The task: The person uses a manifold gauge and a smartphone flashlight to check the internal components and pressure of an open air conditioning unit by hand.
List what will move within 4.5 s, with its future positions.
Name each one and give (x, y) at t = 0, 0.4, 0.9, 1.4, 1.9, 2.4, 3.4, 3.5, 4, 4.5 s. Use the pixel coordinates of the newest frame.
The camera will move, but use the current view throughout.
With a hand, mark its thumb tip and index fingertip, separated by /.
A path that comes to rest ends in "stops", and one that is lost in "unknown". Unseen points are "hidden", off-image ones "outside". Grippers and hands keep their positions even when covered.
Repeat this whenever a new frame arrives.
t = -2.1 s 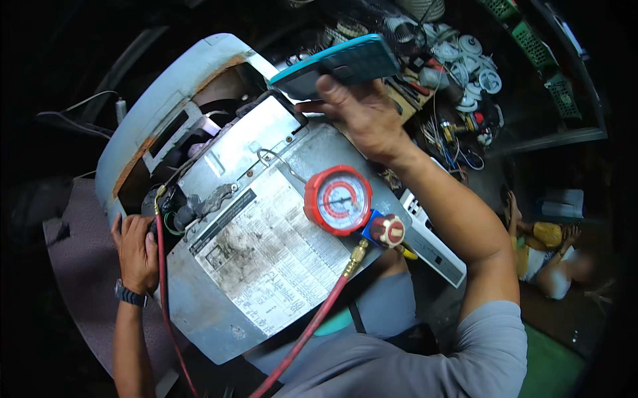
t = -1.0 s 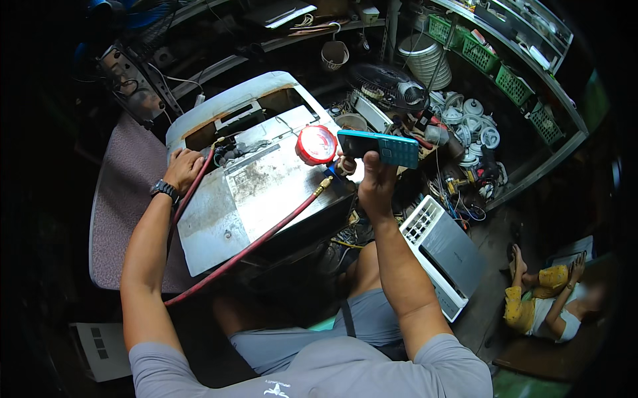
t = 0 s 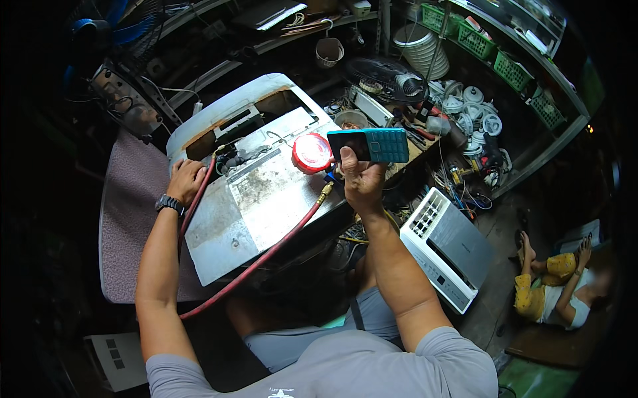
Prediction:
teal keypad phone: (368, 145) (370, 145) (364, 141) (363, 142) (368, 144) (370, 143) (343, 131) (358, 139) (370, 138) (377, 146)
red manifold gauge with hose: (312, 153) (313, 153) (311, 153) (311, 154) (314, 153) (316, 153) (290, 149) (304, 154) (314, 148) (318, 152)
left hand: (203, 169)/(204, 169) (204, 169)/(204, 169) (203, 169)/(203, 169) (204, 170)/(203, 169) (206, 170)/(205, 170) (207, 169)/(206, 169) (181, 171)/(181, 166) (191, 168)/(190, 164) (203, 167)/(203, 165) (204, 171)/(204, 172)
right hand: (341, 152)/(354, 136) (342, 155)/(348, 147) (343, 153)/(351, 142) (340, 156)/(349, 143) (349, 153)/(358, 138) (350, 151)/(357, 138) (323, 148)/(331, 130) (339, 156)/(350, 135) (348, 147)/(348, 149) (355, 152)/(362, 139)

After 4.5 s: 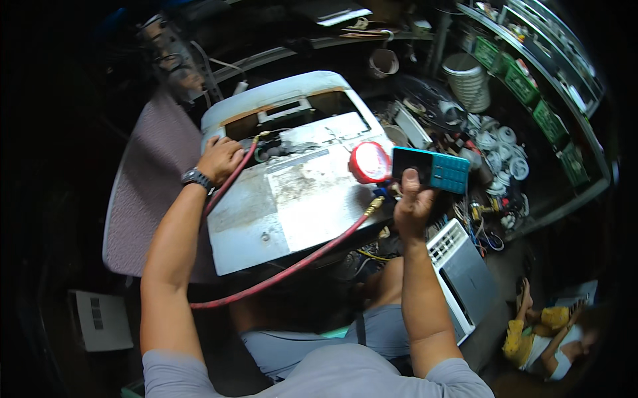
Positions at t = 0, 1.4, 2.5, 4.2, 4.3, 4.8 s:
right hand: (410, 171)/(417, 160) (398, 174)/(401, 166) (394, 173)/(405, 161) (402, 169)/(411, 161) stops

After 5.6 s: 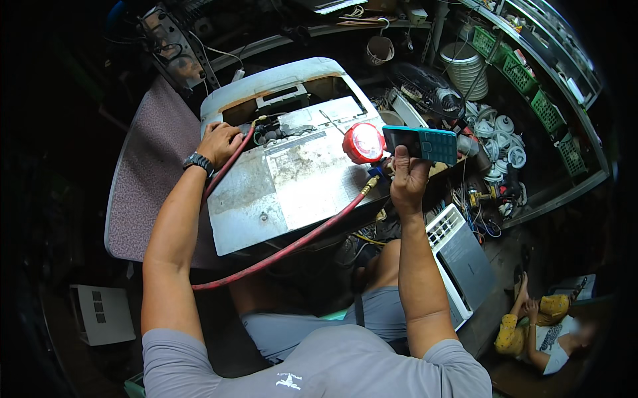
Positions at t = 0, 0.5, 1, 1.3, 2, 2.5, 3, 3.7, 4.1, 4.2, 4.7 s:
left hand: (241, 136)/(239, 137) (240, 136)/(238, 138) (240, 136)/(238, 138) (239, 136)/(238, 137) (237, 137)/(236, 136) (237, 134)/(236, 130) outside/(244, 395) outside outside outside (227, 134)/(225, 133)
right hand: (397, 150)/(404, 138) (398, 149)/(403, 140) (396, 151)/(405, 143) (395, 152)/(405, 143) (392, 150)/(405, 141) (391, 149)/(404, 140) (395, 145)/(403, 140) (404, 137)/(404, 146) (404, 141)/(405, 142) (404, 141)/(410, 138) (394, 146)/(403, 141)

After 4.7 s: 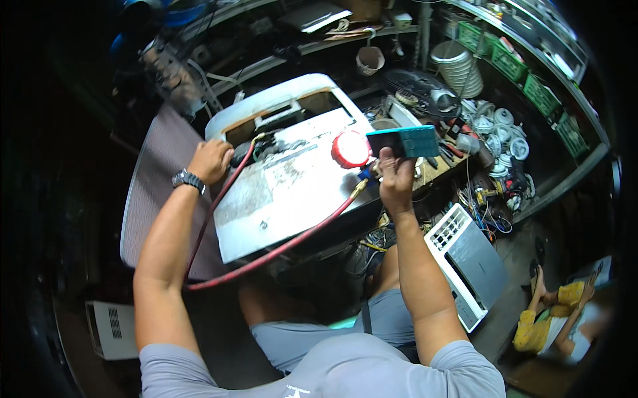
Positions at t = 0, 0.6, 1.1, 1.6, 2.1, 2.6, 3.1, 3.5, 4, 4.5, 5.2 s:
teal keypad phone: (403, 142) (403, 147) (400, 149) (403, 156) (399, 159) (400, 152) (406, 151) (411, 151) (412, 150) (386, 150) (383, 145)
red manifold gauge with hose: (351, 149) (352, 151) (350, 151) (351, 152) (349, 154) (348, 153) (351, 153) (352, 152) (352, 151) (344, 154) (332, 155)
right hand: (382, 150)/(391, 144) (380, 157)/(391, 143) (379, 159)/(389, 145) (385, 161)/(392, 149) (379, 163)/(380, 152) (380, 161)/(384, 150) (386, 160)/(397, 144) (393, 158)/(401, 147) (392, 151)/(401, 143) (368, 155)/(373, 145) (367, 151)/(374, 142)

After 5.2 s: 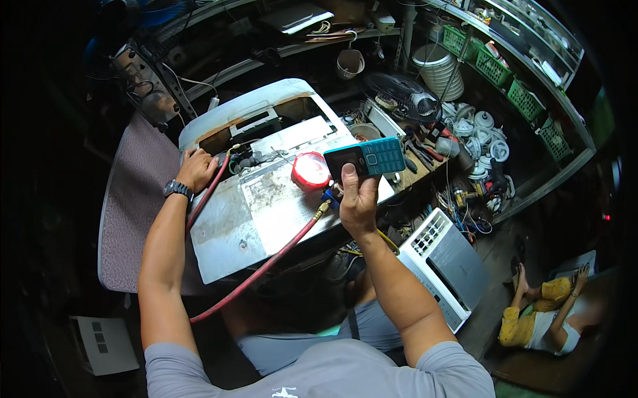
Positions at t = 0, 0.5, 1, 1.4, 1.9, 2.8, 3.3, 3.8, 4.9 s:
teal keypad phone: (365, 159) (373, 163) (377, 164) (362, 169) (361, 167) (308, 98) (314, 111) (321, 105) (335, 95)
right hand: (348, 166)/(355, 155) (355, 169)/(364, 158) (355, 171)/(365, 159) (343, 174)/(346, 165) (343, 173)/(348, 162) (300, 118)/(294, 99) (302, 122)/(300, 103) (308, 116)/(308, 98) (324, 104)/(324, 91)

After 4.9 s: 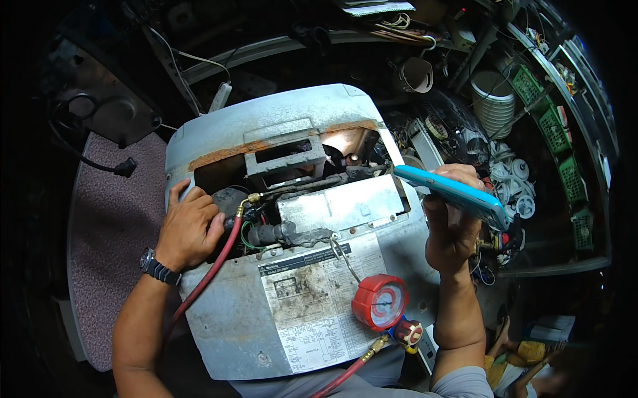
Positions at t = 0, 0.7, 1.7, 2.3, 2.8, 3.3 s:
teal keypad phone: (452, 195) (448, 191) (440, 188) (463, 238) (443, 258) (447, 258)
left hand: (220, 219)/(212, 223) (221, 218)/(212, 223) (221, 216)/(212, 222) (224, 206)/(216, 211) (222, 200)/(215, 204) (221, 198)/(214, 202)
right hand: (425, 195)/(437, 179) (424, 193)/(435, 177) (413, 200)/(426, 179) (434, 260)/(448, 236) (419, 268)/(441, 245) (425, 264)/(441, 245)

